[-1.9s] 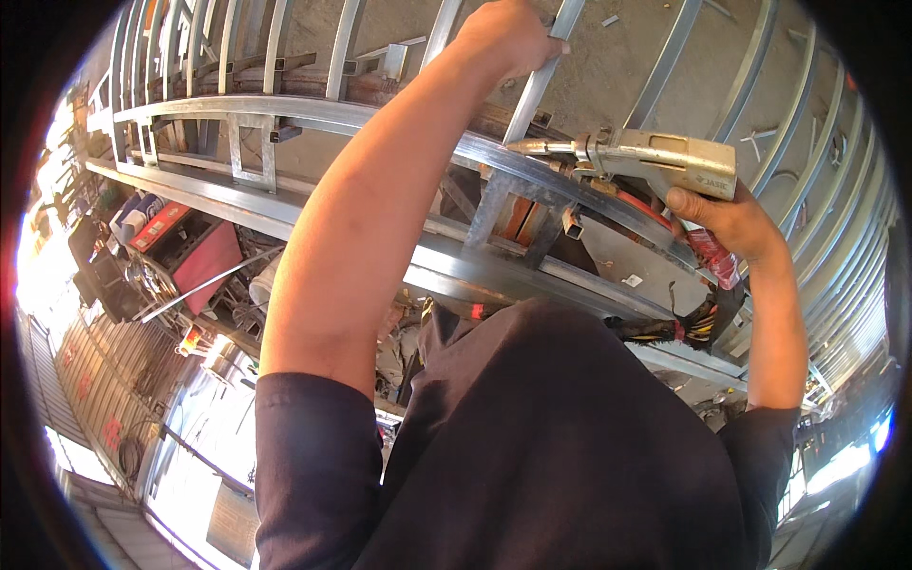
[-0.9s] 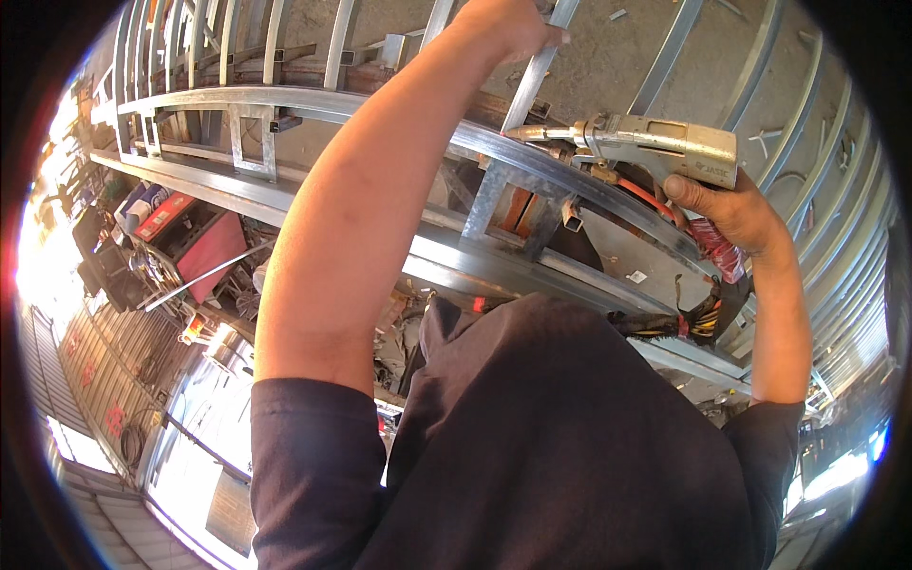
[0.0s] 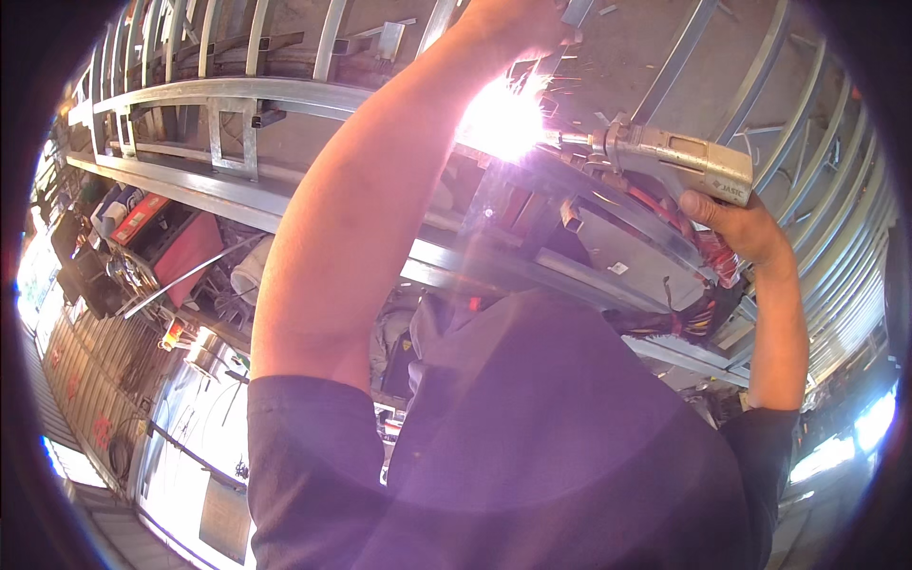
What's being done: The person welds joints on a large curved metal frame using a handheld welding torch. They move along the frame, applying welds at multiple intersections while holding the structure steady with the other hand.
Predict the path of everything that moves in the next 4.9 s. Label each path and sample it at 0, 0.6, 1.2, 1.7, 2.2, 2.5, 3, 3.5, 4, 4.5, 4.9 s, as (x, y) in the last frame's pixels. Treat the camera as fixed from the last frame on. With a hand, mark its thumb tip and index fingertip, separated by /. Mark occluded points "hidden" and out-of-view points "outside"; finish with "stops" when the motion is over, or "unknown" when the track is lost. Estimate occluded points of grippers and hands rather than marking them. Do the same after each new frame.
handheld welding torch: (670, 157) (686, 173) (717, 209) (711, 199) (713, 200) (717, 205) (721, 208) (748, 235) (743, 246) stops
left hand: (566, 37)/(550, 29) (573, 39)/(560, 32) (629, 77)/(605, 37) (633, 86)/(610, 45) (613, 76)/(591, 35) (618, 80)/(598, 40) (620, 80)/(600, 45) (651, 70)/(645, 34) (688, 123)/(679, 84) (707, 105)/(680, 85) (690, 108)/(676, 92)
right hand: (681, 202)/(666, 165) (696, 215)/(684, 174) (726, 247)/(713, 216) (719, 234)/(698, 203) (717, 237)/(698, 200) (720, 240)/(702, 201) (725, 246)/(707, 206) (755, 272)/(738, 240) (748, 281)/(732, 249) (750, 291)/(731, 250) (749, 283)/(730, 247)

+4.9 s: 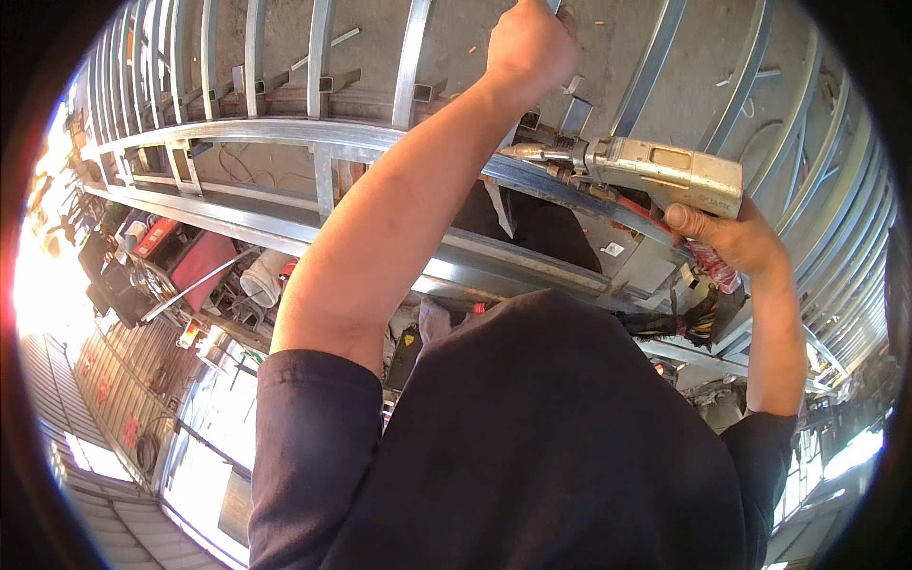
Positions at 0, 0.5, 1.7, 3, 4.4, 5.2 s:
handheld welding torch: (663, 171) (658, 165) (668, 170) (572, 251) (369, 225) (373, 225)
left hand: (553, 22)/(533, 12) (554, 16)/(534, 7) (560, 19)/outside (400, 190)/(327, 154) (369, 179)/(349, 148) (366, 173)/(355, 143)
right hand: (668, 215)/(657, 179) (665, 208)/(650, 177) (672, 216)/(661, 168) (557, 302)/(588, 242) (390, 251)/(359, 205) (389, 248)/(365, 202)

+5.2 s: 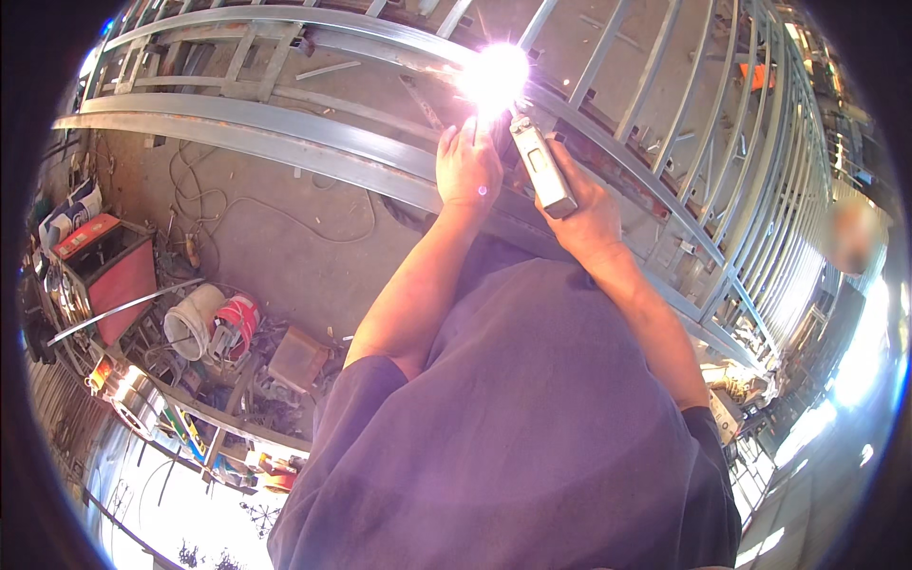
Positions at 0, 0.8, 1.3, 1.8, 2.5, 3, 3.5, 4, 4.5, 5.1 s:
handheld welding torch: (540, 165) (570, 190) (596, 195) (595, 194) (600, 198) (617, 199) (608, 202) (611, 205) (652, 191) (564, 151)
left hand: (486, 142)/(481, 114) (490, 145)/(481, 115) (487, 144)/(478, 114) (486, 141)/(479, 114) (487, 140)/(481, 115) (481, 143)/(462, 106) (328, 158)/(328, 171) (329, 156)/(329, 171) (327, 156)/(329, 179) (323, 159)/(324, 189)
right hand: (540, 193)/(552, 141) (564, 217)/(580, 165) (592, 230)/(605, 172) (595, 221)/(604, 170) (598, 222)/(608, 174) (610, 228)/(622, 176) (604, 231)/(616, 175) (607, 234)/(618, 180) (653, 230)/(641, 182) (575, 180)/(548, 158)

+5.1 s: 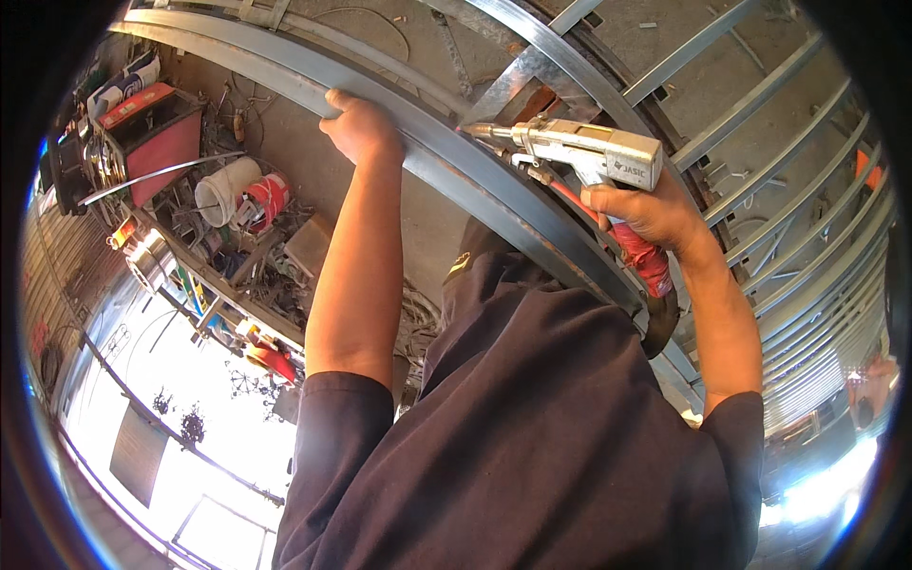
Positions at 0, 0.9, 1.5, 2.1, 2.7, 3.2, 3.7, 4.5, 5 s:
handheld welding torch: (593, 154) (592, 158) (598, 165) (643, 219) (637, 215) (635, 217) (635, 218) (641, 226) (729, 305)
right hand: (588, 197)/(572, 154) (583, 202)/(574, 170) (589, 211)/(579, 173) (639, 262)/(630, 224) (629, 257)/(621, 216) (629, 258)/(618, 220) (630, 260)/(620, 220) (634, 267)/(627, 226) (715, 360)/(704, 300)

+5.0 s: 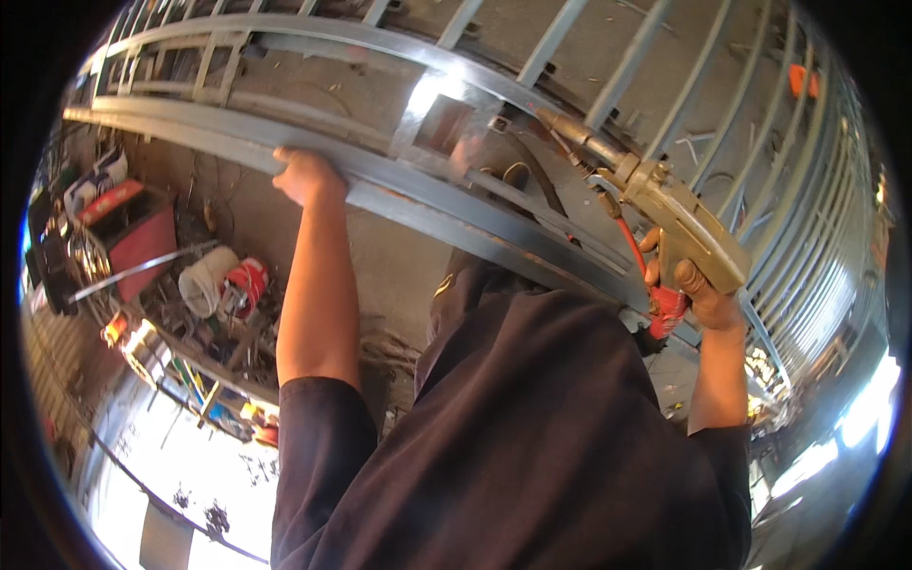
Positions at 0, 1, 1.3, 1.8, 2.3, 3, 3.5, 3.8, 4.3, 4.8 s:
handheld welding torch: (677, 217) (845, 364) (800, 268) (728, 184) (717, 179) (718, 182) (719, 186) (721, 189) (751, 214) (738, 226)
left hand: (276, 149)/(289, 174) (571, 111)/(552, 79) (652, 90)/(619, 55) (663, 92)/(633, 76) (659, 90)/(640, 77) (662, 89)/(641, 77) (663, 89)/(641, 76) (663, 87)/(641, 75) (663, 82)/(649, 44) (700, 136)/(679, 110)
right hand: (684, 271)/(654, 228) (819, 401)/(823, 381) (804, 300)/(796, 270) (737, 209)/(717, 187) (725, 205)/(705, 183) (725, 207)/(705, 184) (726, 212)/(707, 187) (728, 213)/(709, 190) (755, 240)/(742, 221) (744, 249)/(730, 231)

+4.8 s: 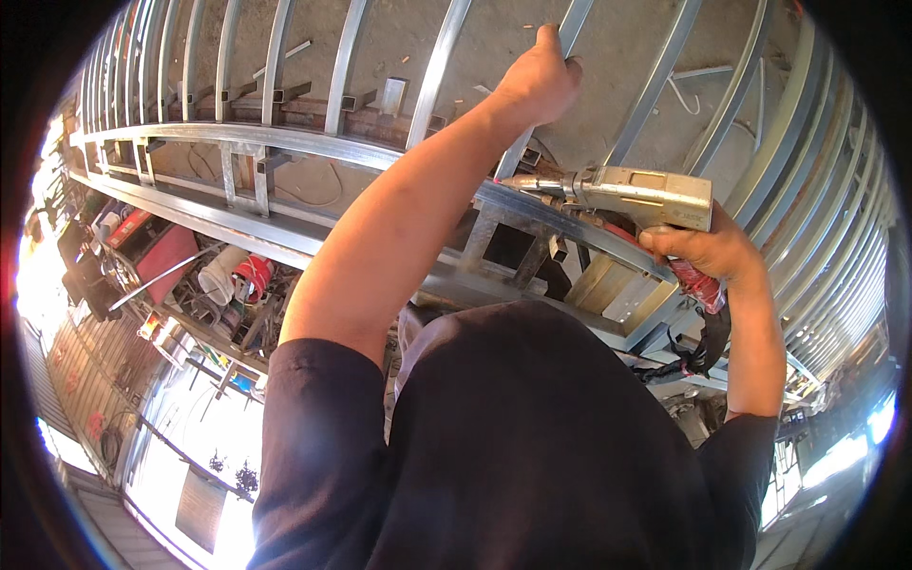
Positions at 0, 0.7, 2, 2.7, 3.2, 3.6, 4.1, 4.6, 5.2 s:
handheld welding torch: (641, 197) (638, 194) (650, 203) (734, 269) (695, 226) (691, 230) (691, 232) (693, 233) (705, 239)
left hand: (576, 65)/(546, 37) (576, 63)/(546, 40) (581, 64)/(550, 40) (646, 91)/(618, 37) (637, 98)/(603, 53) (628, 95)/(602, 54) (633, 101)/(609, 60) (633, 100)/(612, 65) (629, 101)/(605, 63)
right hand: (642, 238)/(636, 204) (635, 236)/(628, 190) (646, 245)/(645, 204) (732, 312)/(733, 275) (695, 267)/(683, 230) (690, 269)/(681, 228) (689, 272)/(681, 229) (690, 272)/(688, 227) (706, 278)/(699, 245)

